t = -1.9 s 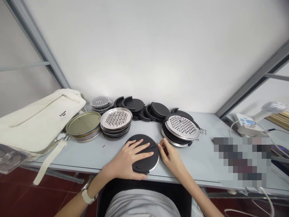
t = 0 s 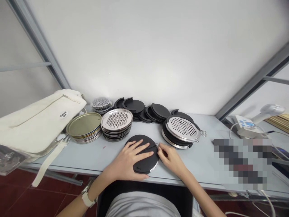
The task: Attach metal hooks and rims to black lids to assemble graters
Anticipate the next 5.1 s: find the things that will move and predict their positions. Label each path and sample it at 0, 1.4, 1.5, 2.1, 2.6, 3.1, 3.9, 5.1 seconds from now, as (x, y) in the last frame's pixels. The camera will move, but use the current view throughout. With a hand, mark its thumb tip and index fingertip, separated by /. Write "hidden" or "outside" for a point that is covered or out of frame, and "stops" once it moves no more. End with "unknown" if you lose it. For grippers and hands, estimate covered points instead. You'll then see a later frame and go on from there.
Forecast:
left hand: (146, 177)/(153, 154) (148, 185)/(159, 152) (153, 189)/(163, 148) (157, 173)/(164, 143) (156, 174)/(162, 142) (156, 173)/(163, 142) (156, 172)/(163, 149) (156, 171)/(162, 146)
right hand: (158, 148)/(163, 155) (158, 148)/(159, 156) (158, 148)/(157, 155) (158, 147)/(160, 156) (158, 148)/(164, 156) (158, 148)/(163, 157) (158, 148)/(162, 156) (158, 149)/(158, 157)

